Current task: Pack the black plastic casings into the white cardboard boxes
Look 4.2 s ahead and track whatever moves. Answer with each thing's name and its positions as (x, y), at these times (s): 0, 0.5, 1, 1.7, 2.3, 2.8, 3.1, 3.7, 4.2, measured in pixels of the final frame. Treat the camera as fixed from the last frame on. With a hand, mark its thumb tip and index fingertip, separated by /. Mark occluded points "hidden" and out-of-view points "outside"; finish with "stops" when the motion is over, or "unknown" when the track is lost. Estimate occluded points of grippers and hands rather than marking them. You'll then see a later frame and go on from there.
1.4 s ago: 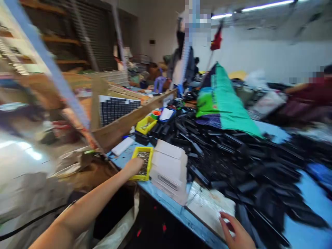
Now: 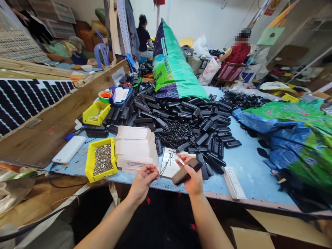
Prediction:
black plastic casing: (186, 172) (184, 166) (183, 171) (186, 167) (188, 166) (188, 166) (188, 166) (188, 167) (175, 176)
white cardboard box: hidden hidden hidden (147, 178) (156, 182) (158, 194) (159, 195) (141, 177) (153, 176)
left hand: (157, 172)/(153, 168) (168, 174)/(161, 170) (170, 179)/(163, 178) (138, 179)/(140, 178) (154, 196)/(156, 173) (164, 189)/(158, 157) (165, 190)/(163, 159) (132, 167)/(134, 160) (147, 180)/(141, 167)
right hand: (184, 165)/(185, 162) (188, 159)/(190, 158) (187, 162)/(189, 163) (185, 162)/(189, 156) (160, 188)/(162, 189) (162, 181)/(157, 174) (164, 178)/(159, 171) (189, 173)/(184, 165) (169, 182)/(170, 169)

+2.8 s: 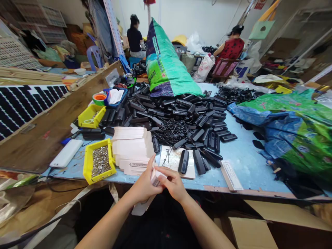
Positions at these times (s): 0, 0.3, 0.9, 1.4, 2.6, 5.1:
black plastic casing: (184, 161) (184, 161) (183, 162) (168, 170) (154, 165) hidden
white cardboard box: (150, 187) (151, 188) (137, 174) (146, 170) (151, 169) (233, 169)
left hand: (161, 185)/(154, 154) (162, 186)/(159, 156) (129, 166)/(131, 159) (144, 177)/(138, 165) (154, 176)/(151, 160) (129, 160)/(129, 157)
right hand: (158, 177)/(153, 170) (160, 174)/(155, 168) (186, 168)/(180, 160) (164, 177)/(165, 164) (159, 165)/(159, 164) (194, 168)/(193, 162)

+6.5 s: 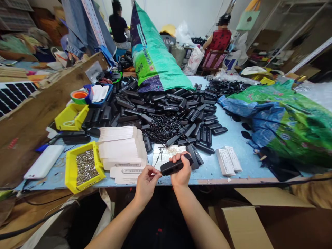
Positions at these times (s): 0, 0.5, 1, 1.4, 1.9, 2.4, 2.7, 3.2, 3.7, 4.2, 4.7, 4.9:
black plastic casing: (176, 164) (180, 159) (177, 163) (177, 163) (177, 163) (177, 163) (177, 160) (166, 166) (140, 167) hidden hidden hidden
white cardboard box: (127, 174) (133, 177) (137, 188) (145, 183) (140, 196) (140, 197) (138, 184) (145, 170) (137, 174) (146, 170) (147, 169) (146, 166)
left hand: (161, 173)/(157, 172) (131, 178)/(134, 172) (148, 197)/(149, 171) (146, 189)/(149, 182) (153, 185)/(146, 155) (155, 188)/(154, 156) (133, 168)/(132, 157) (142, 173)/(140, 166) (145, 175)/(135, 161) (150, 174)/(147, 158) (152, 173)/(143, 151) (154, 170)/(143, 152)
right hand: (182, 155)/(182, 155) (180, 150)/(187, 146) (142, 191)/(147, 183) (157, 175)/(155, 172) (154, 172)/(149, 167) (152, 175)/(148, 170) (179, 169)/(169, 163) (155, 176)/(165, 160) (157, 168)/(156, 169) (150, 167)/(151, 168) (150, 165)/(145, 161) (144, 184)/(146, 161)

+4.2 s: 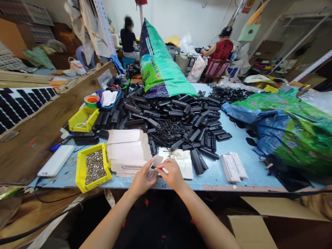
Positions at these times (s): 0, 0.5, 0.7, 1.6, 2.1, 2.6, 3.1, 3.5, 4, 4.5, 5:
black plastic casing: (209, 154) (209, 154) (209, 154) (207, 150) (183, 167) (179, 167) (189, 168) (184, 163) stops
white cardboard box: (153, 172) (153, 171) (152, 167) (199, 170) (226, 171) stops
white cardboard box: hidden hidden hidden hidden hidden (133, 168) (133, 168) (135, 169) (139, 194) (150, 195) (146, 195)
left hand: (155, 177)/(152, 160) (157, 176)/(149, 154) (160, 172)/(149, 155) (100, 159)/(101, 163) (158, 170)/(156, 169) (165, 173)/(159, 172) (146, 177)/(145, 166) (130, 177)/(135, 172) (153, 195)/(157, 175) (161, 196)/(160, 173) (155, 182)/(147, 159)
right hand: (156, 169)/(157, 170) (156, 167)/(151, 163) (150, 185)/(152, 163) (213, 155)/(211, 148) (186, 161)/(188, 159) (192, 155)/(192, 158) (184, 164)/(188, 164) (187, 152)/(191, 152) (152, 183)/(149, 175) (163, 176)/(157, 167) (168, 175)/(160, 163)

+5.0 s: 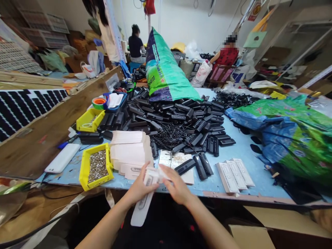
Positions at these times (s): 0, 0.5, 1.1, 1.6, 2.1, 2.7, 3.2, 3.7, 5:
black plastic casing: (185, 167) (168, 173) (144, 171) hidden hidden hidden hidden hidden hidden
black plastic casing: (200, 167) (200, 167) (200, 167) (200, 167) (200, 167) (200, 167) (200, 167) (199, 165) (178, 171)
white cardboard box: (145, 196) (147, 176) (142, 175) (150, 173) (153, 172) (151, 172) (222, 173) (223, 177) (223, 177)
left hand: (155, 184)/(148, 161) (141, 172)/(147, 171) (147, 180)/(140, 165) (152, 180)/(148, 162) (154, 177)/(148, 158) (155, 176)/(149, 154) unknown
right hand: (168, 178)/(161, 165) (169, 180)/(175, 166) (174, 166)/(170, 167) (155, 171)/(155, 170) (151, 172)/(148, 166) (149, 179)/(147, 167) (215, 177)/(220, 162) (197, 166)/(202, 163) (183, 163)/(183, 164)

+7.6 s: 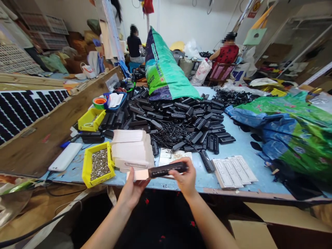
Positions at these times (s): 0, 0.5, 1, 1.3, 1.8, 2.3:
black plastic casing: (167, 169) (140, 171) (147, 166) hidden hidden hidden
white cardboard box: (139, 175) (139, 176) (145, 171) (147, 170) (150, 171) (147, 171)
left hand: (134, 168)/(138, 165) (144, 182)/(139, 168) (149, 176)/(144, 164) (148, 175)/(146, 165) (150, 176)/(149, 166) (151, 175)/(143, 155)
right hand: (169, 169)/(175, 163) (170, 157)/(167, 158) (152, 163)/(149, 160) (152, 162)/(150, 155) (154, 157)/(152, 159) (149, 168)/(144, 162)

